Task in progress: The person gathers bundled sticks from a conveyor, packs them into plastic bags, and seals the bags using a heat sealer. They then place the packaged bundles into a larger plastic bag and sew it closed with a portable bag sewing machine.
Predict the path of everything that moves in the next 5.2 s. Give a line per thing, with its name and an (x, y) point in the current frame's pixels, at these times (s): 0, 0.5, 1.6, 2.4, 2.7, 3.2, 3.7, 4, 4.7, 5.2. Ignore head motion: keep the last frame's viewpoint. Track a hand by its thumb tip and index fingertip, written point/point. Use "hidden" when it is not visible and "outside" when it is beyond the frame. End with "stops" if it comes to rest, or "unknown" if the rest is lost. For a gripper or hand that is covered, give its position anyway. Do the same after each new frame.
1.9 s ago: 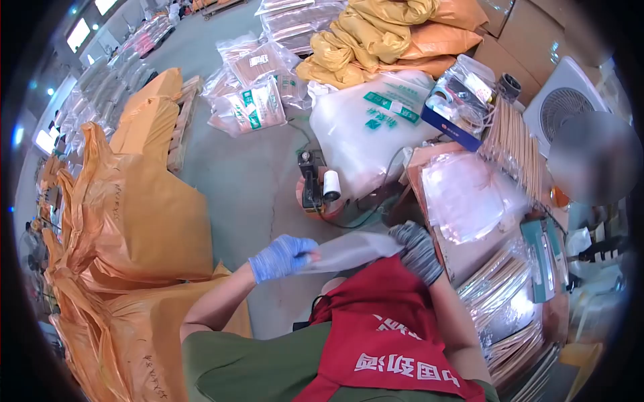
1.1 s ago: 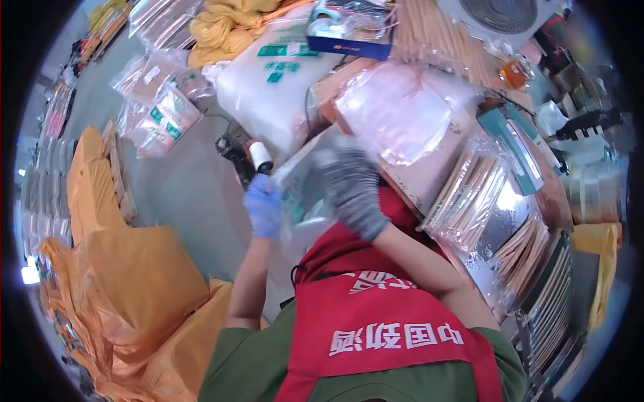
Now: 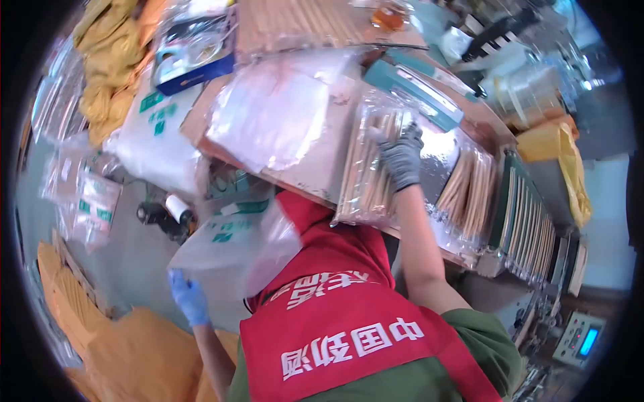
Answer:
large clear plastic bag with green print: (240, 241) (200, 248) (189, 228) hidden hidden hidden (191, 229) stops
sealed clear pack of sticks: (372, 163) (265, 279) hidden hidden hidden hidden hidden hidden hidden hidden
bundle of wrapped sticks: (467, 191) (467, 191) (467, 191) (480, 203) (447, 188) (381, 192) (457, 141) (465, 152) (377, 219) (371, 213)
left hand: (188, 280)/(181, 265) (205, 263)/(192, 247) (184, 265)/(169, 252) (479, 187)/(467, 156) (445, 210)/(428, 169) (392, 165)/(385, 149) (446, 176)/(446, 93) (447, 189)/(460, 111) (350, 171)/(348, 158) (280, 132)/(278, 126)
right hand: (370, 136)/(400, 120) (240, 257)/(224, 253) (195, 199)/(195, 192) (488, 226)/(491, 220) (439, 220)/(445, 205) (400, 166)/(409, 155) (454, 169)/(485, 122) (452, 178)/(479, 128) (403, 168)/(390, 159) (397, 154)/(384, 152)

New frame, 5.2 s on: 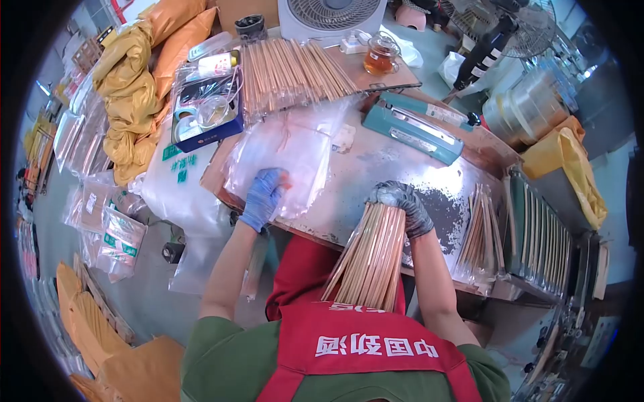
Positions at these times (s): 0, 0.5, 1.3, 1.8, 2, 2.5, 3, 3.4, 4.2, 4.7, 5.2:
bundle of wrapped sticks: (370, 253) (365, 261) (367, 254) (367, 225) (377, 194) (365, 181) (365, 181) (365, 181) hidden hidden hidden
small clear plastic bag: (282, 161) (306, 168) (322, 176) (364, 207) (373, 193) (365, 181) (365, 181) (365, 181) (382, 217) (395, 198) (411, 191)
bundle of wrapped sticks: (481, 236) (481, 236) (481, 236) (481, 236) (481, 236) (479, 208) (423, 225) (464, 199) hidden hidden hidden
left hand: (287, 185)/(285, 179) (327, 177)/(332, 177) (344, 181)/(344, 179) (357, 245)/(355, 245) (386, 233)/(394, 223) (463, 188)/(447, 184) (430, 226)/(425, 210) (440, 230)/(444, 202) (398, 258)/(390, 257) (463, 155)/(456, 148) (442, 166)/(450, 156)
right hand: (388, 198)/(378, 197) (355, 201)/(350, 196) (377, 195)/(369, 185) (396, 253)/(387, 252) (523, 229)/(528, 233) (481, 203)/(491, 208) (433, 214)/(430, 207) (453, 208)/(473, 179) (404, 262)/(400, 260) (451, 175)/(448, 168) (477, 185)/(485, 154)

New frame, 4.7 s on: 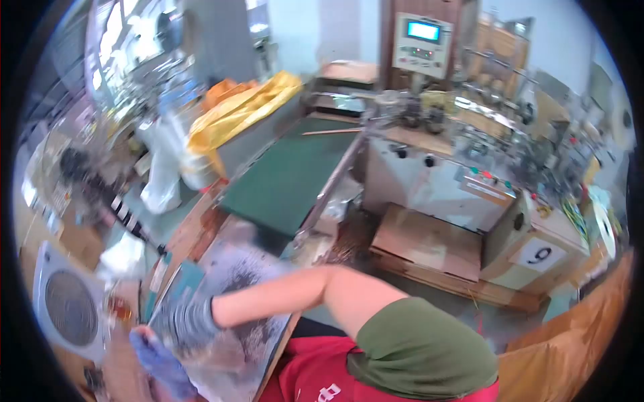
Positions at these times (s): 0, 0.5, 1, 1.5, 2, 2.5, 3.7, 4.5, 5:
small clear plastic bag: (206, 352) (192, 349) (215, 333) (218, 320) (217, 323) (206, 334) outside hidden hidden
bundle of wrapped sticks: hidden hidden hidden hidden hidden hidden hidden (217, 314) (248, 257)
left hand: (148, 331)/(147, 331) (152, 353)/(145, 347) (172, 325)/(180, 319) (168, 308)/(175, 304) (169, 309)/(176, 305) (189, 354)/(176, 345) outside outside (238, 270)/(217, 266)
right hand: (166, 335)/(166, 329) (162, 330)/(144, 316) (140, 269)/(145, 259) (166, 248)/(177, 244) (168, 248)/(174, 245) (213, 350)/(193, 320) outside outside (273, 264)/(272, 251)

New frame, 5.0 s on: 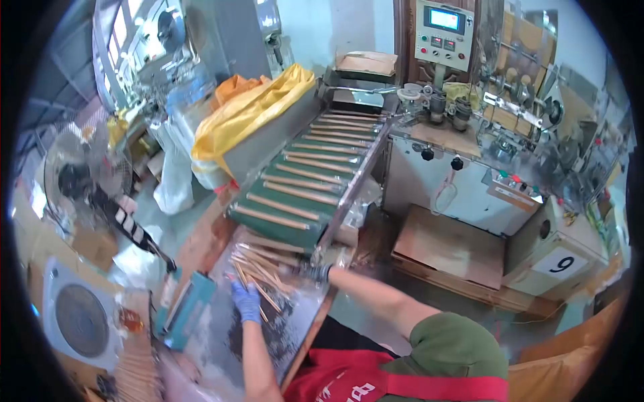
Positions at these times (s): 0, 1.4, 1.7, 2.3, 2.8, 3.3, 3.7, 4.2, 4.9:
bundle of wrapped sticks: (262, 273) (241, 333) (244, 385) (193, 377) outside outside outside (261, 399) (221, 381)
small clear plastic bag: hidden hidden hidden hidden hidden outside outside outside (220, 375)
left hand: (251, 284)/(230, 279) (218, 323)/(215, 321) (246, 369)/(240, 354) (226, 368)/(197, 352) outside outside outside outside (259, 393)/(256, 391)
right hand: (288, 278)/(288, 262) (233, 300)/(236, 284) (237, 363)/(234, 351) (200, 382)/(173, 340) (220, 385)/(217, 381) (214, 386)/(216, 383) (220, 389)/(220, 386) (219, 385)/(208, 376) (269, 391)/(265, 395)

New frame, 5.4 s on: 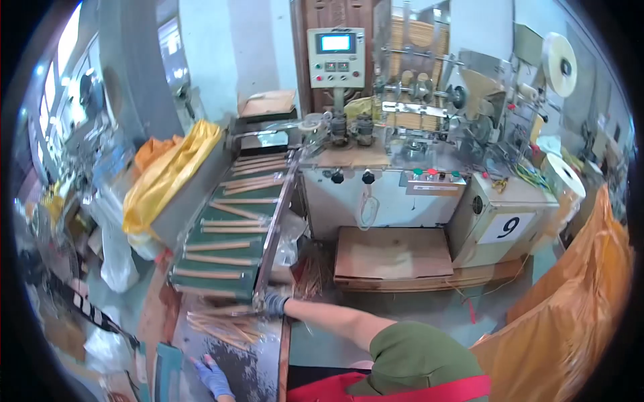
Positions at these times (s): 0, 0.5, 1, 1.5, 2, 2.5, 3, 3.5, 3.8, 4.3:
bundle of wrapped sticks: (226, 324) (219, 386) (224, 390) (225, 393) (224, 391) (224, 391) (224, 392) (229, 392) (230, 388) outside
bundle of wrapped sticks: hidden hidden (224, 322) (224, 322) (224, 322) (224, 322) (224, 322) (224, 322) (208, 322) (249, 383)
left hand: (208, 356)/(192, 355) (222, 376)/(194, 388) (216, 386)/(193, 396) (213, 388)/(191, 395) (212, 388)/(193, 395) (211, 387)/(193, 395) (212, 388)/(193, 395) (214, 388)/(194, 395) (213, 375)/(194, 384) (229, 395)/(215, 388)
right hand: (257, 308)/(256, 304) (249, 401)/(238, 390) outside/(242, 395) (247, 394)/(238, 389) (246, 398)/(240, 391) (246, 397)/(241, 391) (241, 389)/(230, 384) (236, 200)/(247, 187) (203, 328)/(198, 307) (222, 396)/(211, 377)

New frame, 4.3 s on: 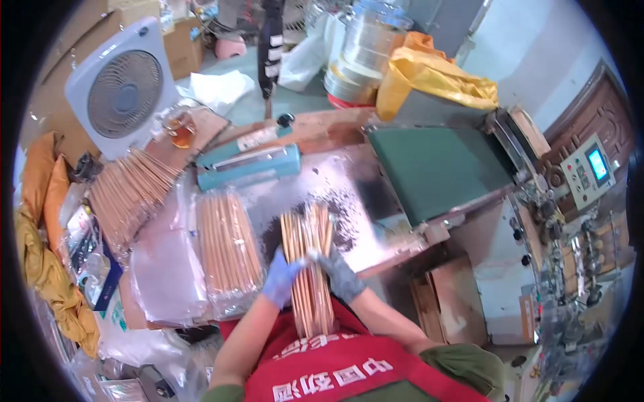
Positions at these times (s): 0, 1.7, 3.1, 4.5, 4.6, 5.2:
large clear plastic bag with green print: (199, 370) (199, 370) (199, 370) (199, 370) (199, 370) (201, 400)
small clear plastic bag: (227, 251) (290, 289) (236, 250) (256, 215) (257, 212) (177, 328)
left hand: (312, 250)/(301, 228) (276, 314)/(270, 307) (253, 266)/(240, 233) (237, 170)/(245, 171) (238, 176)/(246, 171) outside
right hand: (312, 247)/(317, 222) (326, 341)/(326, 325) (227, 243)/(220, 218) (280, 173)/(299, 141) (273, 221)/(295, 167) (182, 345)/(160, 316)

